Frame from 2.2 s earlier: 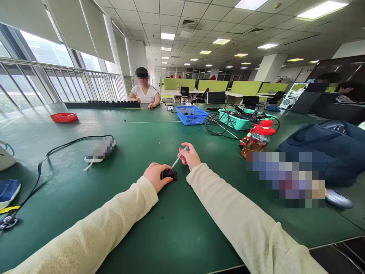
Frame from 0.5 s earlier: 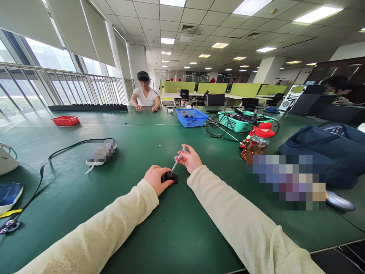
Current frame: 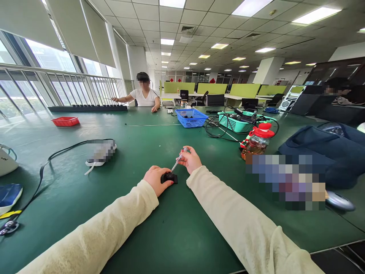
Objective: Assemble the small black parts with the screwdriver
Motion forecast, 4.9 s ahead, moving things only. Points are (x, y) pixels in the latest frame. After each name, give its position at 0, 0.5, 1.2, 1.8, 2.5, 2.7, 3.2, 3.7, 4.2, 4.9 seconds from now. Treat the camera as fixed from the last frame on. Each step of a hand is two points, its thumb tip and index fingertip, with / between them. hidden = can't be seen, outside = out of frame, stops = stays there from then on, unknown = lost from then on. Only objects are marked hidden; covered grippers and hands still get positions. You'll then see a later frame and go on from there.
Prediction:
clear-handled screwdriver: (179, 159) (178, 161) (174, 160) (184, 157) (173, 157) (177, 156) (170, 158) (174, 156) (173, 159) (163, 165)
small black insert with metal pins: hidden (173, 179) (175, 206) stops
right hand: (180, 149)/(185, 148) (180, 151)/(183, 149) (173, 153)/(175, 147) (185, 146)/(188, 143) (173, 153)/(170, 144) (177, 150)/(177, 143) (169, 158)/(166, 150) (170, 155)/(172, 146) (169, 162)/(168, 152) (161, 168)/(154, 160)

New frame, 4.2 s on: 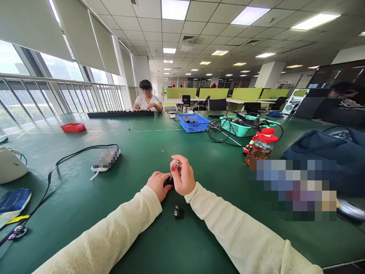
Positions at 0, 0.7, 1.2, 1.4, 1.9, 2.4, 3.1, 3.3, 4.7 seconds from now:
clear-handled screwdriver: (177, 165) (166, 171) (167, 170) (168, 168) (166, 169) (171, 170) (177, 167) (175, 165) (170, 169)
right hand: (173, 167)/(172, 157) (165, 173)/(158, 166) (165, 172)/(160, 165) (167, 170)/(161, 161) (166, 171)/(158, 164) (172, 168)/(165, 161) (180, 161)/(176, 154) (176, 162)/(172, 155) (171, 170)/(163, 164)

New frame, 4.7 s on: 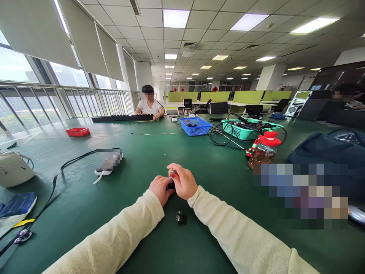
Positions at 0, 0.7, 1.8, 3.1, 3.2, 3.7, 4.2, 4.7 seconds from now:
clear-handled screwdriver: (172, 173) (171, 172) hidden (194, 168) stops
black plastic housing: (171, 186) (170, 185) (174, 182) (173, 184) (172, 185) (170, 190) (127, 190) (87, 191)
small black insert with metal pins: (181, 218) (181, 218) (181, 218) (180, 197) (179, 193) hidden hidden hidden
left hand: (171, 189)/(173, 185) (171, 189)/(172, 185) (167, 183)/(173, 173) (183, 203)/(179, 177) (182, 199)/(180, 178) (173, 198)/(181, 187) (140, 209)/(154, 197) (79, 191)/(91, 184)

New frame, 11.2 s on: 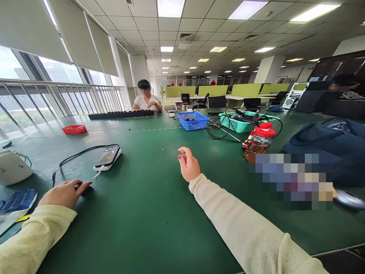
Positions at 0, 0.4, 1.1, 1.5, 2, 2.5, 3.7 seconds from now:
left hand: (90, 181)/(81, 185) (89, 181)/(82, 185) (80, 183)/(84, 182) (82, 183)/(84, 180) (83, 184)/(85, 180) (77, 181)/(81, 175) (77, 177)/(78, 173)

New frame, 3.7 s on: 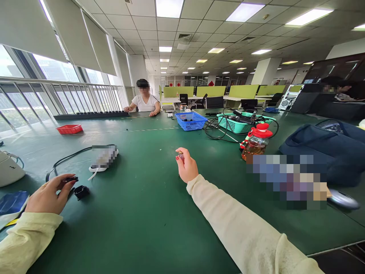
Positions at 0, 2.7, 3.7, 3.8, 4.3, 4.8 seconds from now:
small black insert with metal pins: (71, 180) hidden hidden hidden (74, 190) (71, 187)

